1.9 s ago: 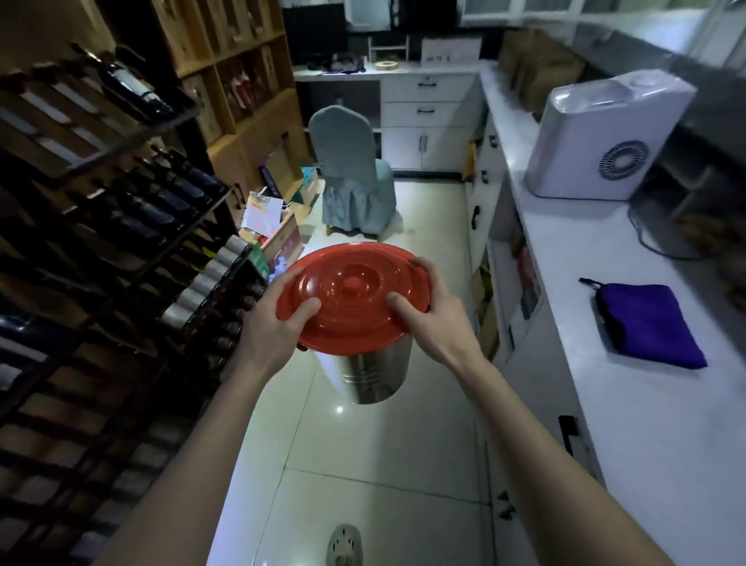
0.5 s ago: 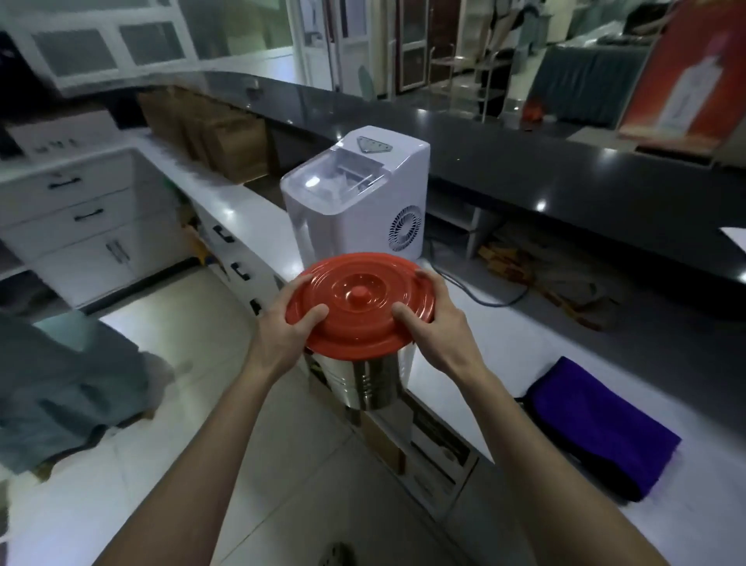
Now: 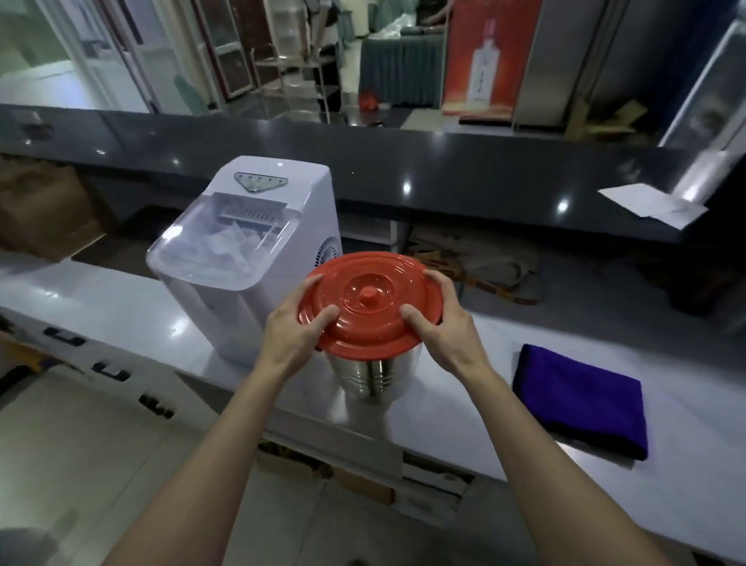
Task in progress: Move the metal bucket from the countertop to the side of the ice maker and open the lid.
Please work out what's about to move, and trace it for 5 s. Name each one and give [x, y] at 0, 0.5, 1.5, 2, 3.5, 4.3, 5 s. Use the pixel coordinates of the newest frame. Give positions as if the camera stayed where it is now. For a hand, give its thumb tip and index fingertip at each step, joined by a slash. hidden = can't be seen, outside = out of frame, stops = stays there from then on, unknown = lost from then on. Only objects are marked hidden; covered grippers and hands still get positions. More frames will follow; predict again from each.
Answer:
metal bucket: [372, 358] [382, 341] [379, 350] [377, 346] [379, 349] [382, 320] [382, 320]
round red lid: [369, 303] [381, 281] [377, 288] [373, 286] [379, 285] [423, 257] [517, 187]
left hand: [336, 305]/[325, 272] [355, 283]/[349, 254] [355, 293]/[346, 263] [351, 268]/[346, 242] [340, 270]/[340, 256] [368, 237]/[370, 230] [441, 195]/[442, 193]
right hand: [402, 305]/[426, 270] [412, 286]/[439, 262] [402, 295]/[436, 267] [385, 271]/[405, 257] [401, 274]/[429, 274] [466, 236]/[485, 233] [575, 197]/[592, 184]

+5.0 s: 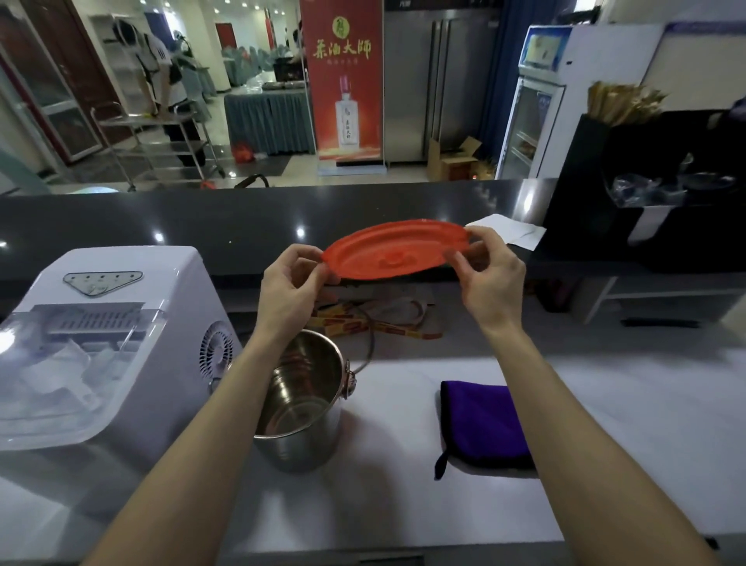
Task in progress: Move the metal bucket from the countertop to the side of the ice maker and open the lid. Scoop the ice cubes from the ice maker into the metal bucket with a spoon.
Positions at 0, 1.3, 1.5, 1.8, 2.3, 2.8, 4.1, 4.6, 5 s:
clear ice maker lid: [64, 373] [64, 373] [64, 373] [64, 373] [64, 373] [64, 373] [118, 354] [109, 357] [78, 357]
left hand: [326, 263]/[327, 261] [342, 261]/[342, 252] [343, 260]/[341, 251] [334, 261]/[330, 251] [294, 268]/[287, 249] [179, 286]/[177, 269] outside outside outside
right hand: [448, 248]/[459, 233] [441, 266]/[444, 257] [441, 262]/[445, 258] [445, 259]/[459, 254] [393, 256]/[405, 240] [275, 297]/[289, 272] [157, 385]/[159, 402] [161, 383]/[160, 401] [139, 366]/[136, 384]

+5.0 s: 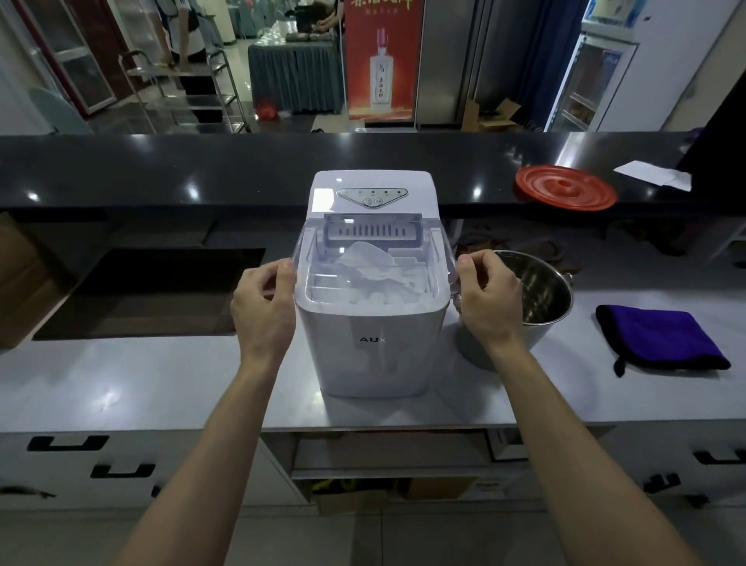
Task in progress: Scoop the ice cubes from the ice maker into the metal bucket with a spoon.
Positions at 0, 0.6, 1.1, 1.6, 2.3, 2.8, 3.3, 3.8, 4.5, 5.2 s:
clear ice maker lid: [373, 257] [369, 203] [372, 155] stops
white plastic ice scoop: [372, 263] [372, 263] [372, 263] [372, 263] [372, 263] [369, 263] [372, 256] [388, 253] [378, 258] [384, 258]
left hand: [283, 259]/[292, 262] [276, 214]/[291, 215] [309, 198]/[299, 153] [311, 203]/[294, 154] [323, 213]/[296, 164] [327, 226]/[297, 175] [325, 229]/[300, 184] [319, 225]/[299, 187] [315, 220]/[300, 187] [312, 217]/[301, 187]
right hand: [467, 255]/[458, 271] [461, 210]/[453, 201] [449, 167]/[451, 151] [443, 175]/[445, 167] [404, 235]/[407, 232] [383, 284]/[402, 279] [391, 265]/[403, 264] [418, 238]/[411, 240] [405, 230]/[395, 238] [415, 235]/[409, 243]

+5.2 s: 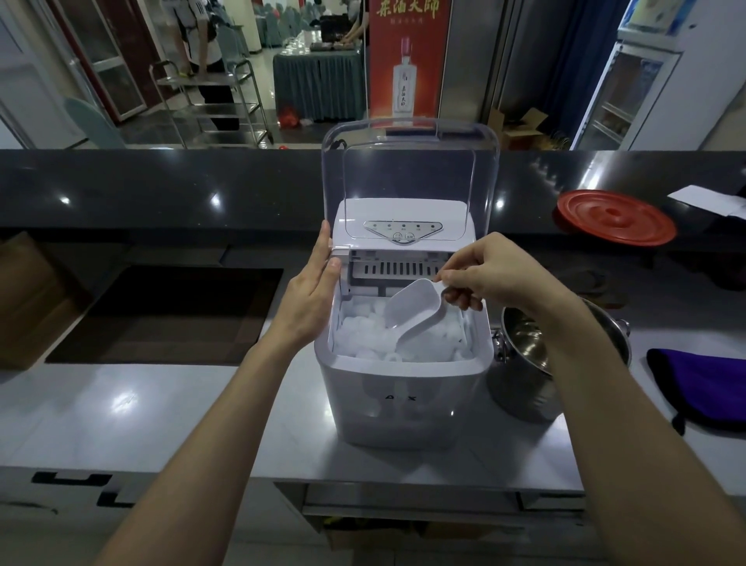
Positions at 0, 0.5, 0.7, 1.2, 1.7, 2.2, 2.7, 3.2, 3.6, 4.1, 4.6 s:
white plastic ice scoop: [416, 306] [417, 313] [403, 312] [405, 316] [402, 318] [402, 318] [400, 316] [388, 317] [388, 317] [382, 305] [408, 292]
left hand: [336, 254]/[325, 219] [334, 254]/[325, 220] [332, 253]/[325, 220] [330, 249]/[327, 218] [330, 248]/[326, 216] [328, 254]/[325, 222] [327, 253]/[325, 220] [327, 255]/[325, 222] [327, 253]/[325, 219] [326, 251]/[326, 220] [343, 222]/[324, 184]
right hand: [451, 278]/[444, 288] [456, 295]/[448, 300] [443, 304]/[438, 306] [444, 304]/[439, 310] [413, 305]/[420, 307] [421, 298]/[415, 302] [417, 292]/[411, 293] [403, 292]/[401, 297] [415, 296]/[408, 301] [418, 294]/[405, 298] [447, 281]/[434, 284]

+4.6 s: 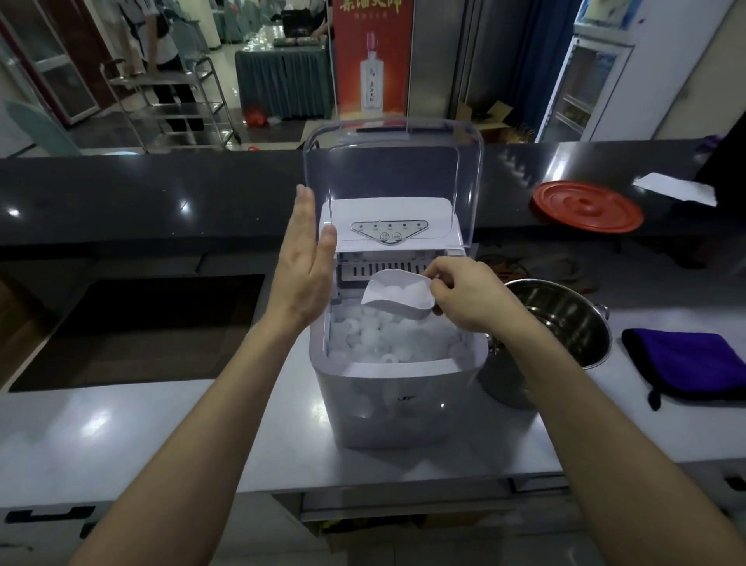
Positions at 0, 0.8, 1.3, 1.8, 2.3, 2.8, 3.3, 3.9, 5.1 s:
white plastic ice scoop: [399, 292] [448, 281] [507, 280] [542, 310] [515, 328] [503, 339] [505, 356] [509, 361] [525, 343]
left hand: [331, 226]/[308, 188] [397, 214]/[402, 169] [471, 200]/[483, 156] [484, 222]/[481, 189] [480, 222]/[473, 205] [481, 221]/[471, 206] [480, 220]/[470, 207] [479, 219]/[469, 205] [469, 210]/[473, 163]
right hand: [437, 278]/[424, 283] [491, 273]/[473, 277] [553, 274]/[532, 274] [583, 306]/[567, 306] [556, 330]/[535, 323] [537, 336]/[515, 328] [533, 347]/[515, 346] [523, 350]/[508, 353] [539, 320]/[533, 324]

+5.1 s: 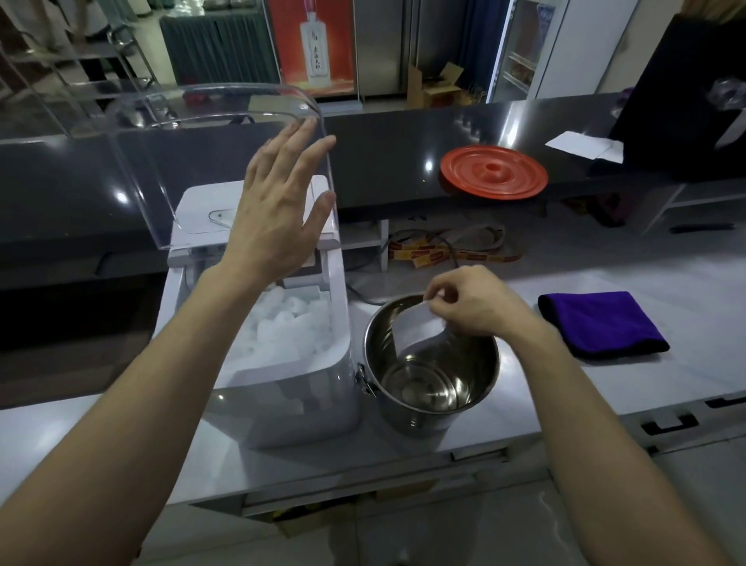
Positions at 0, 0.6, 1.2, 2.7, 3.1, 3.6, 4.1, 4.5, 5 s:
white plastic ice scoop: [418, 326] [306, 289] [304, 292] [281, 314] [281, 317] [276, 311] [281, 312] [274, 307] [260, 306]
left hand: [329, 189]/[326, 134] [217, 198]/[228, 159] [217, 209]/[227, 168] [185, 210]/[203, 166] [188, 211]/[205, 165] [186, 212]/[203, 167] [187, 216]/[205, 174] stops
right hand: [431, 300]/[426, 304] [319, 257]/[311, 254] [307, 253]/[301, 256] [300, 286]/[293, 295] [309, 292]/[299, 304] [312, 283]/[301, 287] [303, 280]/[293, 285] [303, 273]/[291, 277] [281, 275]/[276, 278]

